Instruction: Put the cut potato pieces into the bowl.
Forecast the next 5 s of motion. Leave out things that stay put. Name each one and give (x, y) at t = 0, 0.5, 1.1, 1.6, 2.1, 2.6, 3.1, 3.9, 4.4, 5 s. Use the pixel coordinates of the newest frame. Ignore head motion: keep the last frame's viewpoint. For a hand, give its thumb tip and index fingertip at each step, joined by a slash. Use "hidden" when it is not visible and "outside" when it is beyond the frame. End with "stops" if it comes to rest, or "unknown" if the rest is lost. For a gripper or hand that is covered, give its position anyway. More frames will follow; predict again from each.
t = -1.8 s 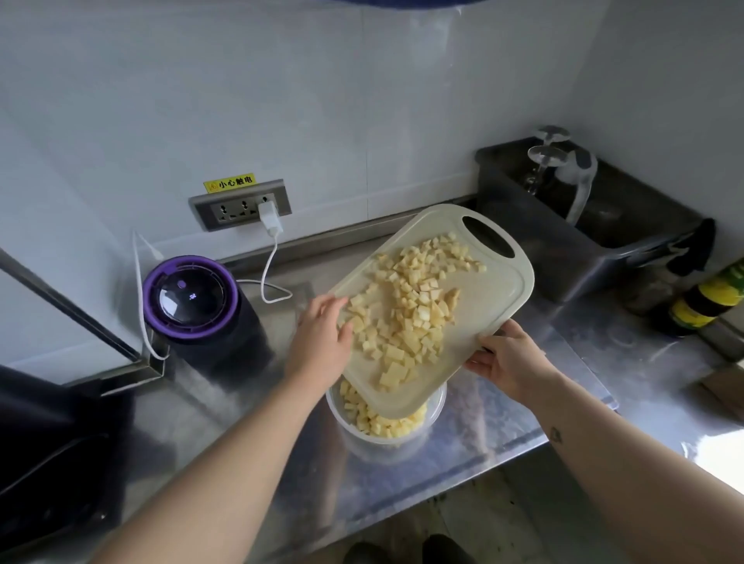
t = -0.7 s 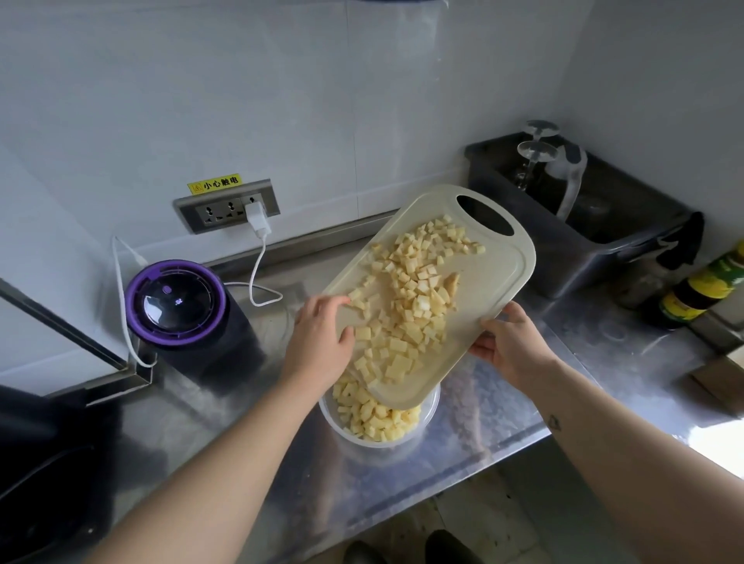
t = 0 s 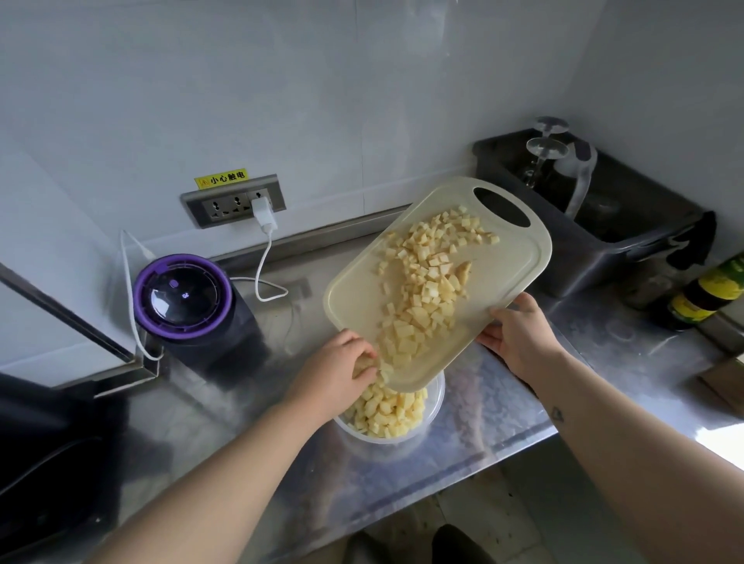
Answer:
cream plastic cutting board: (437, 280) (438, 281) (419, 292) (429, 282) (434, 275) (430, 283) (422, 282) (425, 274) stops
diced potato pieces: (425, 283) (428, 274) (412, 280) (412, 274) (415, 269) (417, 264) (402, 265) (413, 260) (411, 249) (408, 252)
left hand: (377, 360)/(377, 349) (476, 302)/(478, 261) (451, 335)/(448, 300) (429, 351)/(426, 346) (422, 350)/(426, 336) (463, 311)/(456, 291) (418, 366)/(415, 357) (471, 228)/(469, 198) (477, 210)/(466, 200) (460, 231)/(453, 224)
right hand: (490, 313)/(491, 290) (490, 313)/(488, 288) (478, 320)/(472, 295) (485, 312)/(483, 287) (491, 309)/(490, 283) (487, 311)/(484, 286) (481, 310)/(478, 287) (482, 302)/(478, 283) (482, 298)/(477, 275) (483, 296)/(477, 274)

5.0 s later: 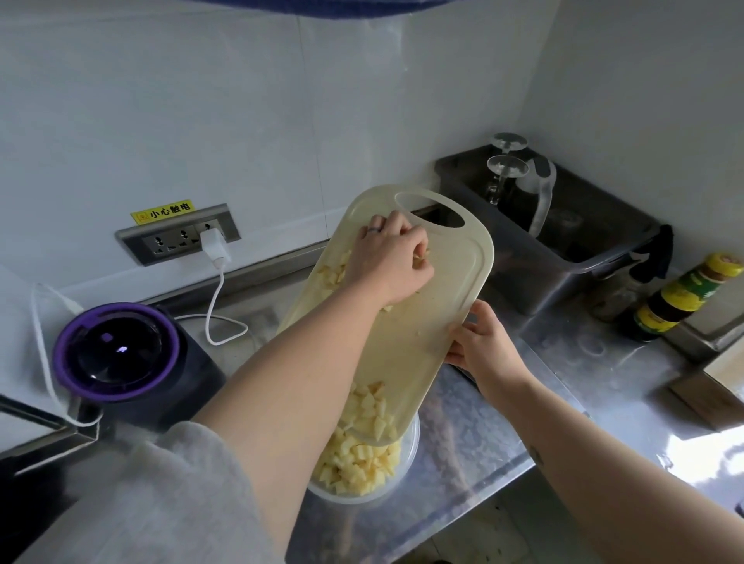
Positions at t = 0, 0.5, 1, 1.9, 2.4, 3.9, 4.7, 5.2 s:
cream plastic cutting board: (389, 307) (383, 307) (386, 306) (388, 309) (389, 313) (392, 302) (399, 297) (390, 290)
diced potato pieces: (372, 285) (349, 300) (344, 321) (346, 344) (353, 422) (363, 407) (360, 413) (365, 422)
left hand: (425, 261)/(417, 253) (408, 332)/(400, 323) (389, 419)/(382, 413) (371, 256)/(366, 229) (389, 322)/(383, 311) (341, 399)/(344, 385) (306, 310)/(312, 293) (345, 408)/(351, 398)

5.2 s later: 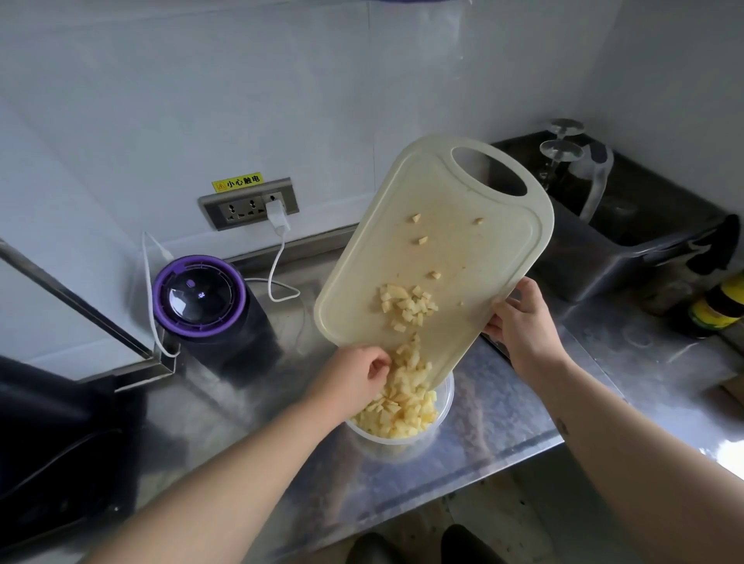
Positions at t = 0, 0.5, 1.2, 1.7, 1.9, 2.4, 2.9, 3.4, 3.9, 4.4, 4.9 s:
cream plastic cutting board: (435, 259) (434, 254) (429, 245) (430, 243) (420, 247) (416, 248) (416, 247) (413, 245) (423, 240) (430, 243) (436, 243)
diced potato pieces: (403, 378) (398, 379) (391, 391) (392, 395) (392, 396) (389, 400) (392, 406) (388, 408) (396, 415) (397, 423) (389, 417)
left hand: (386, 362)/(391, 356) (405, 288)/(406, 263) (386, 307)/(394, 291) (413, 246)/(412, 243) (415, 323)/(413, 318) (445, 198)/(450, 186) (413, 334)/(411, 333) (423, 309)/(446, 288) (400, 365)/(407, 363) (398, 391)/(407, 380) (367, 342)/(382, 330)
right hand: (497, 300)/(494, 277) (497, 291)/(495, 271) (495, 289)/(489, 268) (493, 281)/(489, 261) (486, 281)/(481, 264) (482, 282)/(476, 264) (481, 289)/(474, 269) (479, 288)/(474, 266) (492, 281)/(486, 260) (500, 283)/(495, 263) (506, 287)/(504, 267)

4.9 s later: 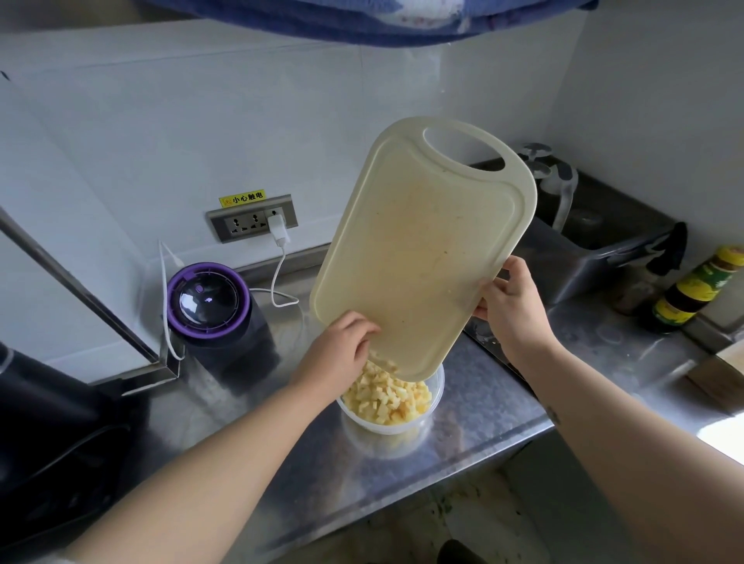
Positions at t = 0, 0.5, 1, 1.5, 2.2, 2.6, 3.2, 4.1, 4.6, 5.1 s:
cream plastic cutting board: (424, 244) (427, 236) (432, 230) (438, 241) (461, 279) (424, 268) (450, 253) (485, 257) (473, 272) (408, 359)
clear plastic bowl: (389, 398) (389, 398) (389, 398) (389, 398) (389, 398) (389, 398) (389, 398) (387, 382) (312, 367) (270, 404)
diced potato pieces: (387, 394) (393, 394) (390, 388) (390, 388) (390, 388) (390, 388) (390, 388) (383, 381) (308, 369) (266, 408)
left hand: (364, 337)/(378, 326) (370, 346)/(387, 336) (373, 370)/(401, 355) (370, 375)/(384, 350) (335, 364)/(320, 354) (431, 310)/(429, 296) (402, 320)/(401, 322) (343, 392)/(356, 398) (264, 377)/(278, 391) (225, 417)/(238, 429)
right hand: (486, 281)/(483, 262) (490, 276)/(484, 256) (489, 273)/(488, 253) (491, 284)/(492, 262) (492, 326)/(493, 307) (466, 314)/(468, 297) (487, 294)/(492, 277) (504, 301)/(517, 290) (493, 322)/(502, 304) (443, 395)/(438, 387)

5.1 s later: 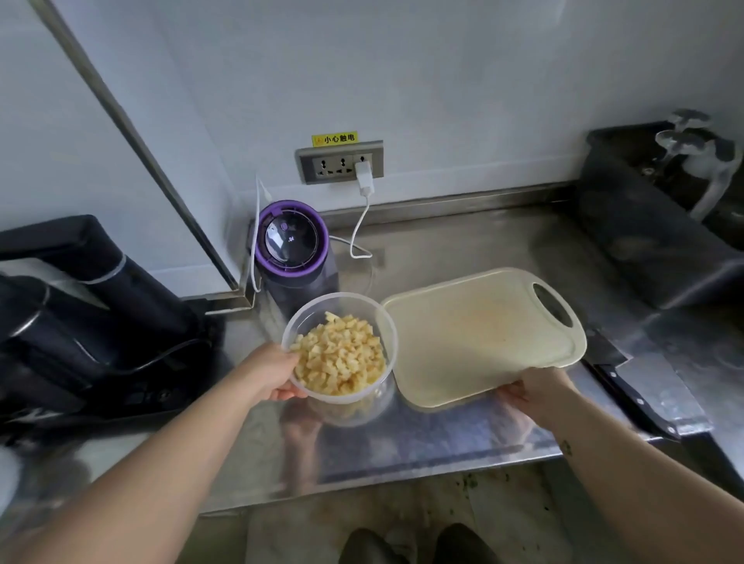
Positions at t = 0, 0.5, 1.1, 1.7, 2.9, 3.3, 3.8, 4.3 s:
clear plastic bowl: (339, 351) (317, 349) stops
diced potato pieces: (337, 355) (314, 353) stops
black-handled cleaver: (616, 378) (616, 378) (616, 378) (616, 378) (616, 378) (616, 378) (608, 359) (490, 326)
left hand: (294, 353)/(305, 367) (268, 361)/(287, 368) (272, 362)/(289, 370) (276, 353)/(263, 343) (290, 338)/(305, 325) (369, 334)/(385, 327) (443, 398)/(451, 363) (416, 405)/(439, 377)
right hand: (512, 381)/(509, 372) (400, 348)/(398, 341) (398, 337)/(397, 330) (396, 337)/(394, 341) (348, 329)/(333, 329) (426, 310)/(430, 313) (638, 407)/(628, 371) (555, 373)/(533, 345)

